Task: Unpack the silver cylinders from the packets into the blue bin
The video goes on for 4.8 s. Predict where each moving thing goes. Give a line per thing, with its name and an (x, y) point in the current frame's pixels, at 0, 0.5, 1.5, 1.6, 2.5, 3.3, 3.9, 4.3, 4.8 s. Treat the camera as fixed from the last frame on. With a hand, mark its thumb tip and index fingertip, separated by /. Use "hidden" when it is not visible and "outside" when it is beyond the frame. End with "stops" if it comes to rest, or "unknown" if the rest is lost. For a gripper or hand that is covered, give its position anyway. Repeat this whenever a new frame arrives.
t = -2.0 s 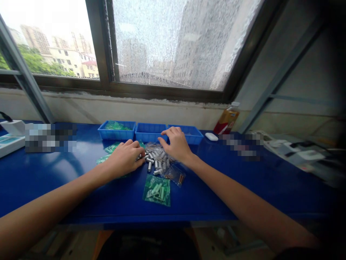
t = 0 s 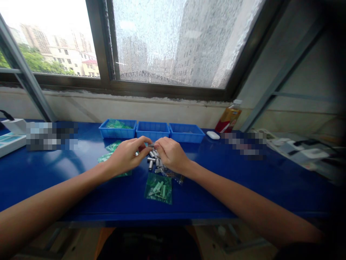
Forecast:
silver cylinder: (150, 145) (151, 148) (152, 149) (152, 148) hidden (162, 130) stops
left hand: (150, 149)/(151, 144) (149, 149)/(154, 148) (150, 150)/(152, 149) (150, 149)/(152, 148) (149, 154)/(148, 154) (148, 148)/(152, 147) (146, 146)/(152, 143) (148, 146)/(150, 144) (149, 147)/(152, 141)
right hand: (155, 145)/(154, 150) (155, 147)/(158, 159) (155, 147)/(161, 157) (156, 145)/(160, 154) (158, 138)/(160, 135) (151, 151)/(152, 150) (152, 150)/(154, 150) (152, 148)/(152, 147) (154, 146)/(155, 148)

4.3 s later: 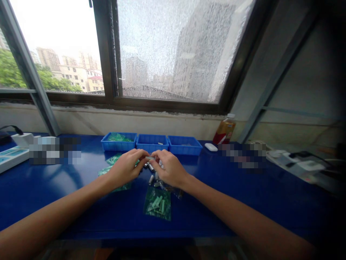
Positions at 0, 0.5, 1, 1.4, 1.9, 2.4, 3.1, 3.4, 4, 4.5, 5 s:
silver cylinder: (150, 158) (150, 156) (150, 159) (163, 141) hidden hidden hidden hidden hidden hidden hidden
small clear plastic packet: hidden hidden hidden hidden hidden hidden hidden hidden (147, 156) (149, 157) (156, 150)
left hand: (147, 159)/(149, 158) (149, 160)/(151, 154) (148, 157)/(146, 162) (129, 158)/(129, 155) (138, 170)/(141, 166) (137, 173)/(140, 166) (146, 174)/(147, 163) (152, 170)/(150, 157) (143, 158)/(146, 156) (146, 153)/(146, 154) (150, 158)/(152, 158)
right hand: (151, 161)/(151, 160) (153, 159)/(154, 162) (152, 163)/(152, 160) (162, 144)/(164, 143) (152, 163)/(151, 161) (148, 170)/(145, 165) (150, 172)/(152, 163) (149, 172)/(153, 157) (152, 176)/(152, 167) (152, 169)/(152, 163) (157, 151)/(154, 158)

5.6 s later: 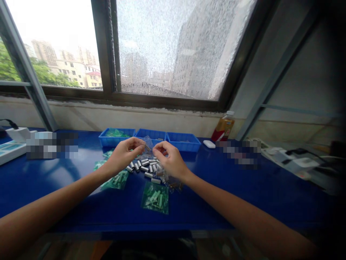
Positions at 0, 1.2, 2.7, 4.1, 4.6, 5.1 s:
small clear plastic packet: (147, 146) (151, 149) (192, 124) hidden hidden hidden
left hand: (145, 147)/(145, 147) (150, 152)/(148, 154) (148, 168)/(144, 164) (149, 157)/(149, 153) (147, 151)/(144, 160) (148, 156)/(149, 152)
right hand: (154, 150)/(153, 150) (149, 156)/(150, 158) (194, 125)/(192, 123) (153, 153)/(156, 159) (152, 158)/(152, 155) (153, 155)/(153, 156)

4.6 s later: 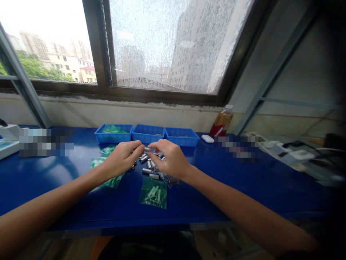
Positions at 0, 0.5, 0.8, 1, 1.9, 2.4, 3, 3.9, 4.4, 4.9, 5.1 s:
left hand: (144, 147)/(142, 156) (145, 151)/(146, 147) (145, 148)/(145, 153) (141, 150)/(142, 154) (131, 159)/(131, 159) (131, 150)/(135, 150) (143, 151)/(143, 150) (144, 148)/(145, 147) (147, 151)/(145, 159) (145, 148)/(144, 152) (145, 147)/(144, 157)
right hand: (149, 154)/(149, 150) (150, 151)/(150, 151) (149, 153)/(148, 147) (154, 146)/(153, 146) (162, 141)/(160, 137) (165, 136)/(163, 129) (145, 161)/(143, 143) (152, 151)/(150, 149) (146, 155)/(152, 158) (158, 141)/(155, 152) (152, 148)/(154, 153)

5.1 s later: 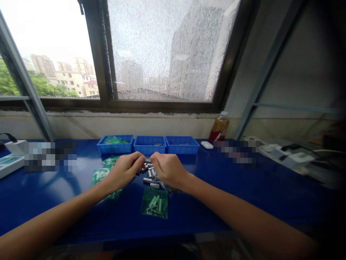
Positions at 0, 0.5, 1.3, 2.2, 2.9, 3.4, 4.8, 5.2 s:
silver cylinder: (148, 161) (147, 161) (152, 152) hidden hidden hidden hidden hidden
green packet of cylinders: hidden hidden hidden (123, 161) (146, 151) (144, 151) (145, 153) (121, 136)
left hand: (144, 157)/(144, 166) (147, 163)/(148, 161) (143, 161)/(140, 170) (127, 165)/(127, 155) (145, 165)/(149, 161) (142, 156)/(143, 153) (141, 152)/(145, 159) (119, 137)/(119, 136)
right hand: (152, 157)/(154, 162) (150, 161)/(152, 167) (153, 153)/(156, 155) (156, 152)/(157, 151) (152, 152)/(151, 157) (151, 156)/(146, 157) (153, 156)/(147, 153) (158, 160)/(146, 157)

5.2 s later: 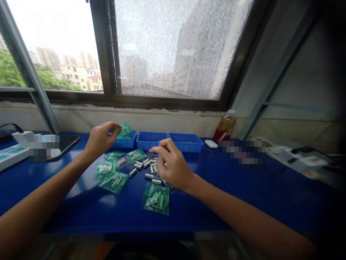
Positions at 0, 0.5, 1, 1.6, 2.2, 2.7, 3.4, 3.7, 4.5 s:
green packet of cylinders: (137, 155) (137, 155) (137, 155) (137, 155) (137, 155) (137, 155) (138, 146) (143, 145) (146, 148)
green packet of cylinders: (156, 199) (156, 199) (156, 199) (156, 199) (149, 192) (147, 189) (149, 186) stops
green packet of cylinders: (104, 170) (104, 170) (104, 170) (104, 170) (114, 163) (113, 165) (109, 168) (109, 168) hidden
left hand: (122, 132)/(121, 131) (111, 137)/(116, 136) (126, 151)/(121, 153) (130, 152)/(130, 149) (119, 162)/(124, 151) (128, 152)/(130, 146) (131, 148)/(134, 146) (135, 148)/(138, 145) (142, 149)/(142, 151)
right hand: (160, 157)/(149, 152) (161, 163)/(154, 167) (158, 164)/(148, 164) (151, 184)/(144, 175) (150, 196)/(144, 179) (150, 180)/(138, 181) (162, 158)/(156, 165) (154, 153)/(152, 151) (160, 154)/(151, 152)

